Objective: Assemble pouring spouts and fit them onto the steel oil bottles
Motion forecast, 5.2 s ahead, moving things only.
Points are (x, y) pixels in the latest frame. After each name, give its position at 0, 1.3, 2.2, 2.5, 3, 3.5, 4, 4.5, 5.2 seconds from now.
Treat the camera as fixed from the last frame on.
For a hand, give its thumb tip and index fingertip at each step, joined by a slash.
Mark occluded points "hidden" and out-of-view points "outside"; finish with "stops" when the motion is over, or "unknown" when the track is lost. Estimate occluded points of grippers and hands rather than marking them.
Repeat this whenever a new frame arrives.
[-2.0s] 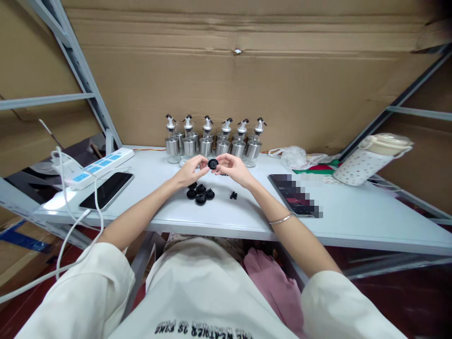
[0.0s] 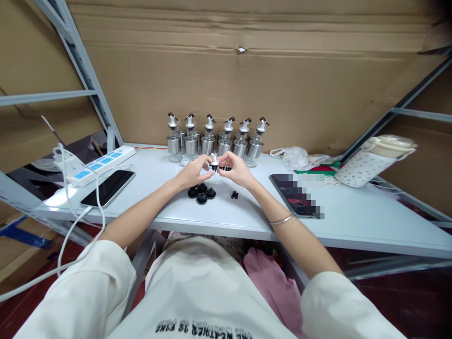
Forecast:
left hand: (213, 173)/(212, 165) (205, 173)/(214, 155) (206, 176)/(216, 159) (206, 176)/(216, 161) (205, 176)/(216, 162) (204, 178)/(216, 162) (207, 173)/(216, 157) (206, 175)/(215, 151) (206, 175)/(215, 157)

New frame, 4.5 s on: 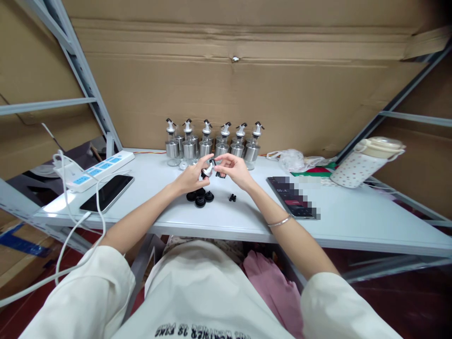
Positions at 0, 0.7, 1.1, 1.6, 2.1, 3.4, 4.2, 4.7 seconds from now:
silver pouring spout with black collar: (208, 170) (208, 171) (208, 171) (207, 170) (209, 171) (264, 133) (289, 127) (234, 169)
steel and glass oil bottle: hidden hidden hidden hidden hidden hidden (275, 143) (218, 184)
left hand: (204, 178)/(212, 155) (204, 179)/(213, 160) (203, 179)/(213, 162) (202, 178)/(212, 158) (202, 177)/(212, 160) (205, 172)/(212, 163) (197, 192)/(200, 192) (219, 198)/(218, 165)
right hand: (213, 169)/(215, 162) (217, 169)/(212, 170) (215, 172)/(210, 170) (215, 171)/(209, 167) (214, 169)/(209, 168) (258, 136)/(260, 129) (281, 129)/(282, 127) (223, 168)/(223, 171)

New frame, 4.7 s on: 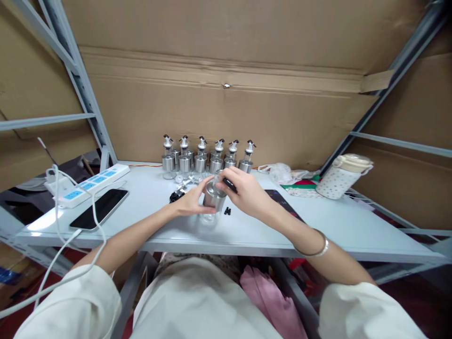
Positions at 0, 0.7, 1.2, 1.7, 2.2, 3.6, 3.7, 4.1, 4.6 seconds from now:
silver pouring spout with black collar: (229, 184) (220, 167) (217, 173) (216, 179) (234, 145) (246, 142) stops
steel and glass oil bottle: (214, 198) (210, 203) (211, 203) (212, 203) (219, 174) (242, 161) (242, 161) hidden hidden
left hand: (215, 211)/(213, 179) (213, 212)/(210, 194) (215, 215)/(211, 194) (215, 215)/(213, 191) (224, 185)/(214, 167) (192, 174)/(196, 172) (191, 180)/(193, 177) (192, 186)/(197, 176) (193, 185)/(198, 180)
right hand: (218, 183)/(218, 185) (228, 144)/(220, 161) (219, 152)/(216, 170) (213, 159)/(215, 173) (233, 155)/(229, 151) unknown

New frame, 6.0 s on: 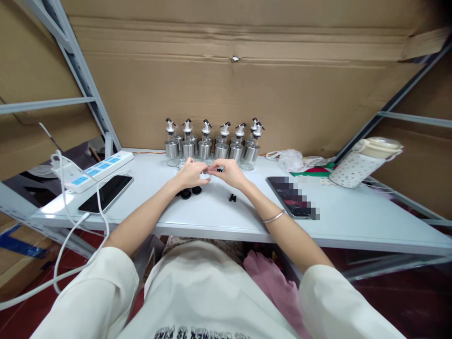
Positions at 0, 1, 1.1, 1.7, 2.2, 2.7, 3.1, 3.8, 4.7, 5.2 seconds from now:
silver-white pouring spout body: (207, 170) (215, 169) (215, 169) (219, 167) (219, 167) (219, 165) (219, 167) (217, 165) (225, 161) (218, 165)
tiny black spout tip: hidden (226, 184) (225, 177) (225, 161) (225, 163) (225, 161) (225, 162) (223, 159) (229, 154) (222, 160)
round black spout collar: hidden hidden hidden hidden hidden hidden hidden (197, 190) (196, 189) (206, 179)
left hand: (209, 179)/(206, 175) (212, 179)/(211, 174) (212, 179)/(212, 173) (215, 177)/(217, 169) (214, 178)/(218, 170) (214, 176)/(217, 167) (214, 177)/(218, 168) (212, 175)/(216, 165) (206, 187)/(192, 185) (209, 173)/(200, 179)
right hand: (209, 172)/(209, 172) (228, 186)/(227, 185) (226, 178)/(226, 178) (226, 160)/(228, 163) (225, 160)/(227, 162) (226, 161)/(218, 162) (226, 163)/(220, 162) (223, 159)/(218, 160) (227, 150)/(225, 156) (222, 159)/(219, 163)

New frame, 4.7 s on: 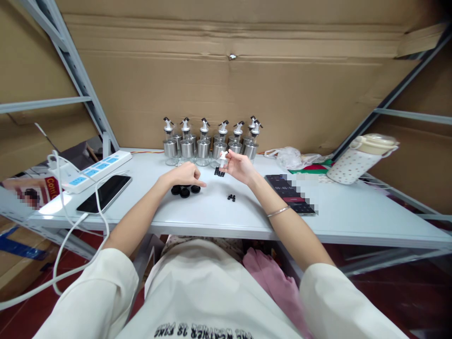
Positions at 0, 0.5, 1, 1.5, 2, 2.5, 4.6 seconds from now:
tiny black spout tip: (227, 153) (220, 159) (221, 157) (227, 153) (232, 149) hidden hidden
round black spout collar: (195, 188) (205, 178) (212, 177) (213, 173) (216, 170) (220, 165) (216, 175)
left hand: (205, 185)/(191, 184) (207, 172)/(199, 178) (210, 169)/(204, 176) (207, 175)/(206, 177) (212, 175)/(214, 172) (213, 172)/(213, 168) (212, 180)/(221, 171)
right hand: (226, 149)/(223, 155) (220, 158)/(218, 162) (221, 156)/(219, 160) (225, 152)/(224, 157) (231, 149)/(230, 152) (230, 152)/(227, 153) unknown

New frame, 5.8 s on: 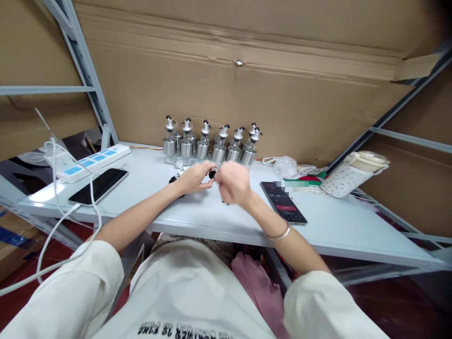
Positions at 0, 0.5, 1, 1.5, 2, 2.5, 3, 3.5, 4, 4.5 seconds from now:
silver-white pouring spout body: hidden (214, 165) hidden hidden hidden (214, 165) (210, 161) (209, 173) (211, 174) (213, 174)
left hand: (211, 180)/(216, 169) (213, 174)/(214, 163) (208, 179)/(206, 177) (206, 180)/(205, 179) (205, 181)/(203, 180) (208, 175)/(210, 170) (207, 174)/(212, 166) (206, 179)/(210, 176) (207, 184)/(219, 163) (209, 183)/(219, 162)
right hand: (212, 177)/(208, 180) (217, 175)/(215, 166) (216, 180)/(210, 169) (216, 180)/(213, 172) (217, 182)/(214, 175) (217, 177)/(220, 169) (226, 172)/(222, 173) (232, 183)/(228, 184) (231, 186)/(230, 186) (229, 175)/(227, 171)

